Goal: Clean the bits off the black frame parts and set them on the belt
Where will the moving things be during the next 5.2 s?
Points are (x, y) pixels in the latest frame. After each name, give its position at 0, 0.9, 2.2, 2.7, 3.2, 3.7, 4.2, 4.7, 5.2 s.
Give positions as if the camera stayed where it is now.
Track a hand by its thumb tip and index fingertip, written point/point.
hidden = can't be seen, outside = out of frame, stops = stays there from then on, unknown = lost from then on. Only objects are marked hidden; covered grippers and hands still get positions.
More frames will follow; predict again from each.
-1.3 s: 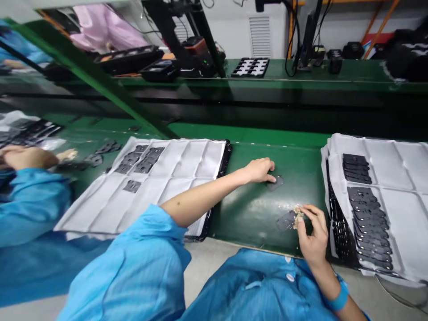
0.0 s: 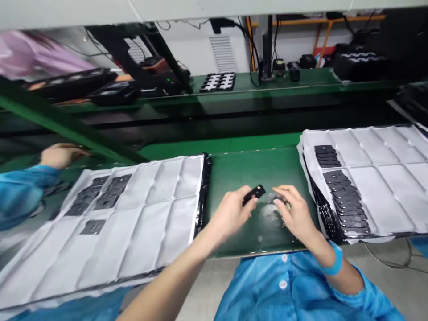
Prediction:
black plastic frame plate: (253, 194) (269, 213) (271, 210) stops
left hand: (252, 199)/(250, 206) (268, 217)/(264, 228) (261, 208)/(263, 221) (260, 207)/(261, 221) (260, 207)/(259, 221) (261, 208)/(261, 221) (263, 213)/(267, 215) (260, 201)/(268, 211) (260, 203)/(267, 212)
right hand: (273, 201)/(267, 192) (273, 207)/(270, 208) (277, 209)/(273, 212) (276, 209)/(272, 211) (277, 210)/(272, 212) (277, 210)/(273, 212) (278, 206)/(276, 209) (277, 209)/(273, 210) (277, 210)/(273, 213)

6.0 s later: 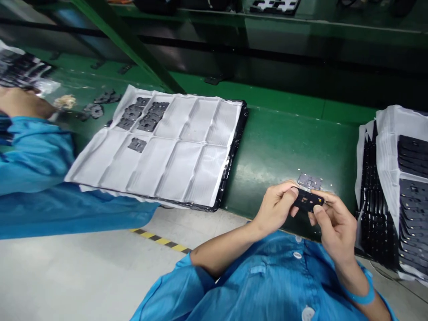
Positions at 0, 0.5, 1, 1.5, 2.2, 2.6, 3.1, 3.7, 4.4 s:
black plastic frame plate: (308, 200) (312, 204) (311, 207) (314, 211) (306, 214) (312, 211) (310, 210) (336, 163) (403, 141)
left hand: (299, 188)/(299, 206) (304, 195)/(303, 212) (304, 196)/(301, 211) (309, 204)/(307, 216) (300, 207)/(302, 217) (308, 208)/(308, 216) (303, 201)/(304, 215) (345, 156)/(336, 161) (413, 141)/(419, 138)
right hand: (316, 204)/(311, 195) (321, 201)/(312, 202) (321, 205)/(311, 200) (324, 202)/(317, 206) (317, 212)/(310, 208) (322, 206)/(316, 203) (320, 206)/(313, 204) (330, 203)/(321, 191) (315, 213)/(306, 211)

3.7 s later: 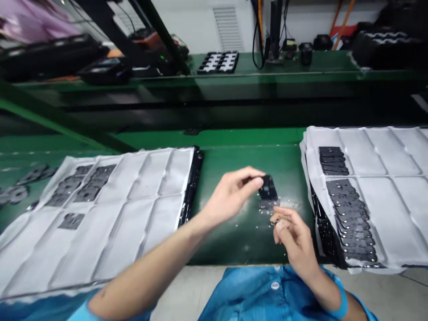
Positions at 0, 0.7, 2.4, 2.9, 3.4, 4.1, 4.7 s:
black plastic frame plate: (267, 187) (327, 148) hidden hidden hidden hidden hidden
black plastic frame plate: (269, 206) (269, 206) (272, 202) (285, 198) (280, 207) (260, 233) (257, 230)
left hand: (269, 181)/(268, 184) (333, 146)/(336, 144) (270, 207)/(272, 206) (283, 201)/(282, 201) (276, 207)/(277, 207) (256, 234)/(258, 234) (254, 228)/(252, 237)
right hand: (278, 223)/(273, 212) (276, 235)/(268, 236) unknown

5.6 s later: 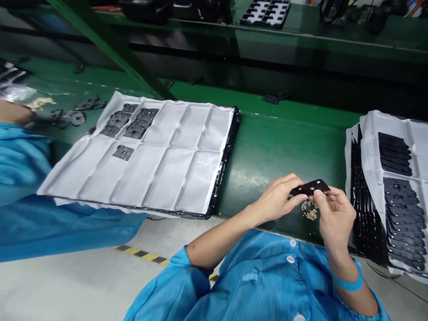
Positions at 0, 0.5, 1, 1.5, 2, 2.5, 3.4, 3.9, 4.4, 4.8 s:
black plastic frame plate: (310, 189) (314, 195) (318, 200) (316, 199) (317, 201) (313, 198) (308, 200) stops
left hand: (307, 196)/(306, 194) (304, 198)/(304, 201) (305, 204)/(304, 208) (306, 204)/(303, 207) (306, 205)/(303, 207) (305, 201)/(298, 205) (296, 192)/(290, 203) (295, 194)/(289, 203) (296, 194)/(302, 198) (299, 190)/(302, 198)
right hand: (314, 190)/(318, 190) (321, 193)/(314, 191) (325, 195)/(316, 198) (321, 199)/(314, 198) (322, 197)/(313, 199) (318, 205)/(312, 197) (314, 206)/(307, 200) (314, 204)/(307, 201) stops

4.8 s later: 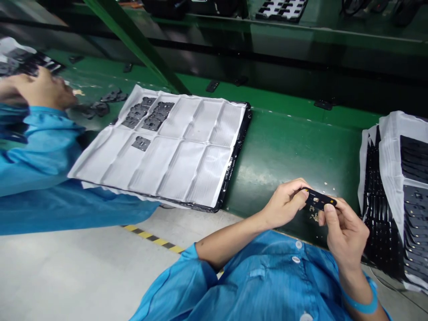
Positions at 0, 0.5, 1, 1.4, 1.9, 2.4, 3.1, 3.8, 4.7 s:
black plastic frame plate: (319, 201) (314, 202) (315, 205) (316, 205) (316, 206) (317, 208) (316, 209) (312, 212) (317, 209)
left hand: (310, 191)/(311, 200) (307, 189)/(306, 200) (308, 193)/(308, 205) (312, 195)/(311, 207) (312, 197)/(311, 209) (317, 205)/(312, 212) (317, 205)/(311, 212) (306, 202)/(314, 208) (309, 216)/(313, 215)
right hand: (325, 205)/(319, 203) (322, 209)/(315, 204) (324, 206)/(318, 198) (326, 204)/(319, 201) (327, 204)/(319, 203) (326, 205)/(319, 202) (327, 204)/(319, 203) (322, 214)/(316, 210) (327, 206)/(322, 204)

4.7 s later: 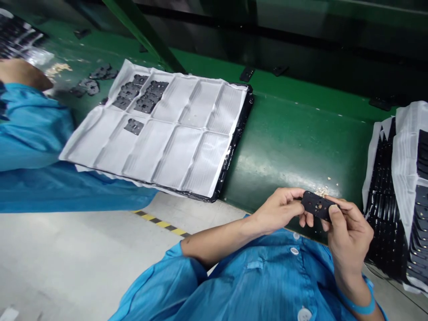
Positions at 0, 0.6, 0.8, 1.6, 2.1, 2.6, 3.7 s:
black plastic frame plate: (319, 206) (323, 204) (323, 205) (318, 210) (316, 209) (319, 205) (419, 140)
left hand: (310, 213)/(315, 212) (324, 200)/(313, 204) (324, 196)/(318, 202) (315, 200)/(323, 205) (311, 197)/(318, 204) (325, 201)/(305, 201) (423, 142)/outside
right hand: (330, 204)/(325, 201) (333, 201)/(327, 199) (332, 203)/(326, 200) (327, 213)/(323, 206) (325, 211)/(321, 205) (333, 201)/(319, 201) (315, 208)/(311, 202)

